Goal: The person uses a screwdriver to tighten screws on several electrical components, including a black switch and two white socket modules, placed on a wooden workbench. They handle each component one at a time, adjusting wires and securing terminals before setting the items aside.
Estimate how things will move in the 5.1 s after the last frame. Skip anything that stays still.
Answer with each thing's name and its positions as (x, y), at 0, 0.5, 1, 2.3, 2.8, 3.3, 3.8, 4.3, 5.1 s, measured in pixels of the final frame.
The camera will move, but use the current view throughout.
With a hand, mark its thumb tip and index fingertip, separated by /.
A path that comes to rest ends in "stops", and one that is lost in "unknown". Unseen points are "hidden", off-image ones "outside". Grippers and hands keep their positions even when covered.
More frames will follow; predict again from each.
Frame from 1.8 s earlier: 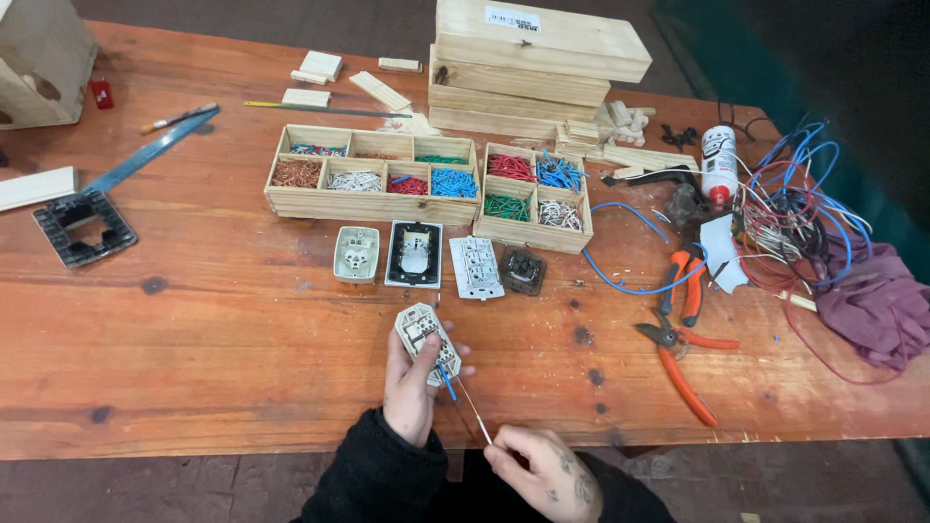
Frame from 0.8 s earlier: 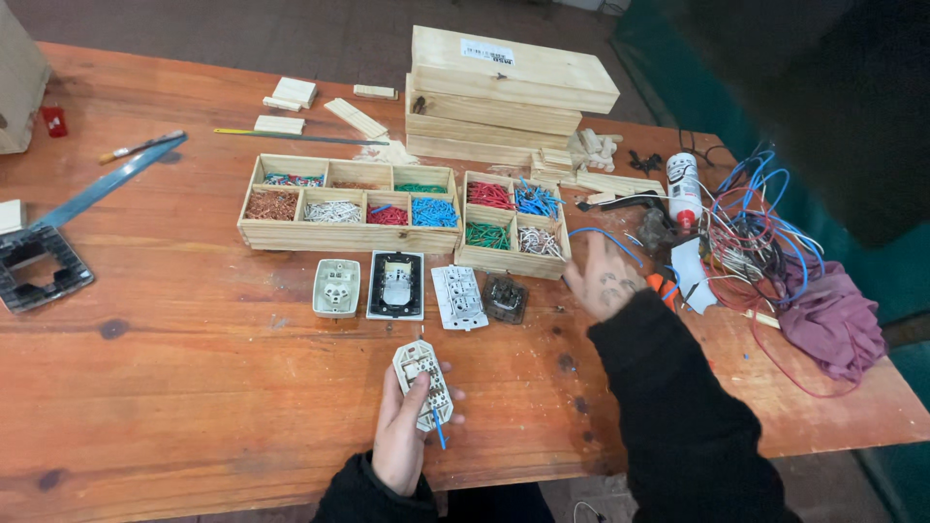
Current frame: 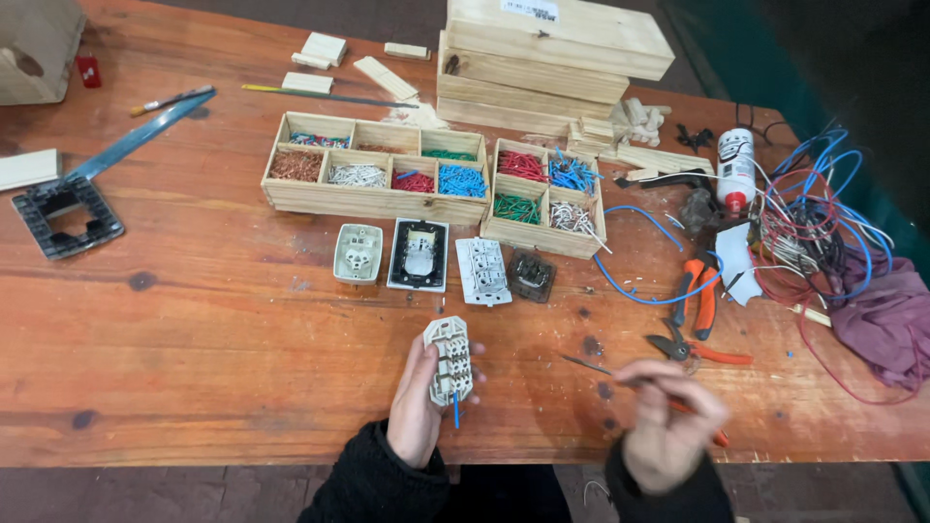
cream socket module with terminals: (449, 359) (452, 365) (455, 365) (459, 366) (464, 369) (470, 373) stops
orange-handled screwdriver: (625, 378) (591, 403) (538, 402) (537, 368) (543, 371) (544, 380) (539, 379) (545, 382) (534, 405)
short blue wire piece: (456, 411) (454, 414) (455, 413) (457, 436) (462, 443) (460, 451) (460, 448) (458, 432) (457, 431)
left hand: (431, 346)/(454, 328) (442, 354)/(456, 338) (445, 355)/(458, 336) (478, 381)/(468, 350) (481, 381)/(471, 358) (484, 387)/(473, 367) (484, 387)/(472, 370) (478, 377)/(476, 360) (458, 359)/(475, 355)
right hand: (636, 373)/(639, 372) (603, 404)/(623, 396) (555, 421)/(575, 423) (561, 378)/(550, 366) (566, 379)/(557, 367) (572, 378)/(562, 366) (568, 388)/(557, 378) (580, 395)/(574, 379) (560, 415)/(558, 405)

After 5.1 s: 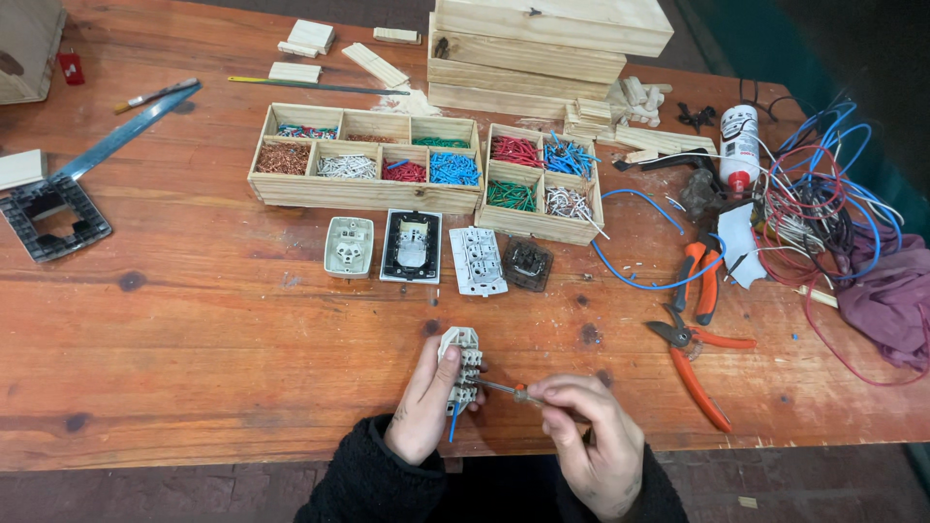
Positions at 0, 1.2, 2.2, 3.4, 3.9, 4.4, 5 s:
orange-handled screwdriver: (529, 397) (544, 399) (536, 397) (535, 389) (535, 394) (528, 422) (525, 409)
right hand: (555, 406)/(553, 396) (557, 407)/(554, 400) (554, 410)/(549, 400) (569, 404)/(549, 380) (562, 412)/(559, 401) (567, 438)/(557, 427) (555, 418)/(534, 402)

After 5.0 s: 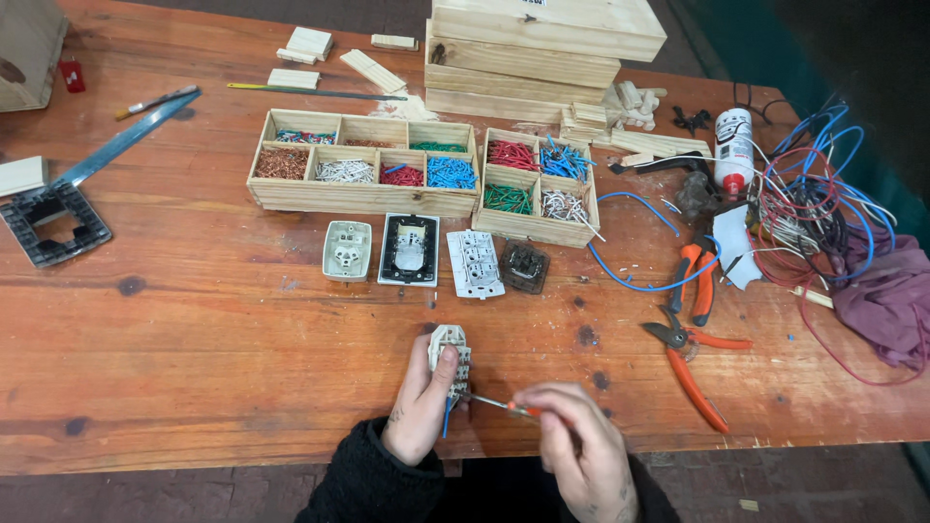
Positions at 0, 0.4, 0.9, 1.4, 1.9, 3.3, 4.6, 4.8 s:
cream socket module with terminals: (452, 365) (453, 362) (453, 363) (449, 362) (453, 363) (453, 364) (423, 368) (419, 366)
left hand: (446, 350)/(454, 342) (450, 351)/(454, 338) (452, 350)/(457, 341) (450, 351)/(454, 339) (452, 352)/(455, 340) (452, 353)/(456, 340) (425, 350)/(433, 340) (417, 347)/(427, 335)
right hand: (550, 417)/(529, 402) (548, 415)/(532, 404) (551, 415)/(540, 401) (548, 423)/(535, 414) (556, 419)/(537, 404) (546, 431)/(544, 417) (447, 447)/(446, 475) (449, 457)/(452, 486)

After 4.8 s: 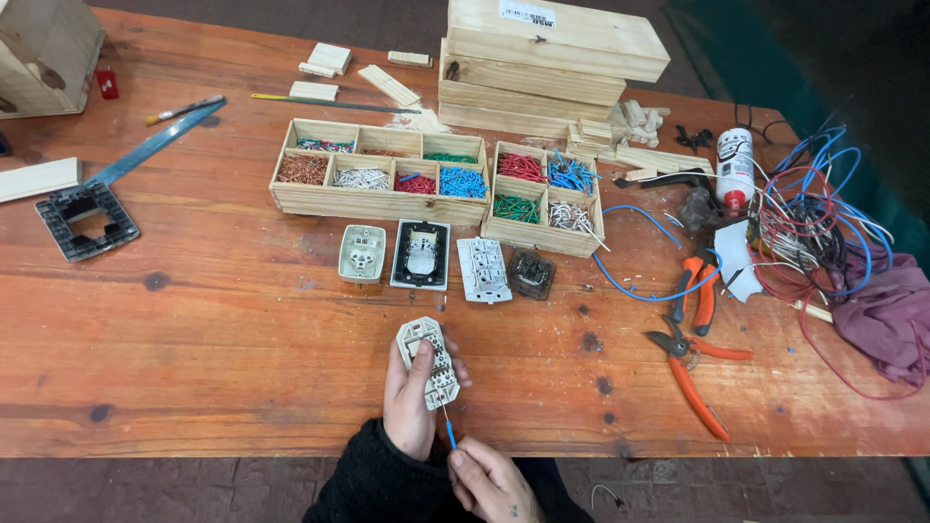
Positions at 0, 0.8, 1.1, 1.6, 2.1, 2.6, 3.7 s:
cream socket module with terminals: (427, 363) (431, 361) (432, 361) (441, 361) (435, 357) (430, 351) (452, 368)
orange-handled screwdriver: hidden hidden hidden hidden (577, 381) (541, 396) (540, 399)
short blue wire piece: (450, 433) (514, 459) (613, 305) hidden hidden hidden hidden
left hand: (426, 344)/(435, 334) (426, 343)/(436, 329) (425, 341)/(439, 328) (423, 343)/(446, 317) (403, 341)/(428, 310) (391, 339)/(434, 322) (427, 351)/(436, 309)
right hand: (455, 452)/(456, 482) (522, 473)/(520, 489) (623, 325)/(619, 332) (601, 190)/(613, 182) (594, 382)/(596, 367) (572, 390)/(571, 381) (569, 393)/(573, 378)

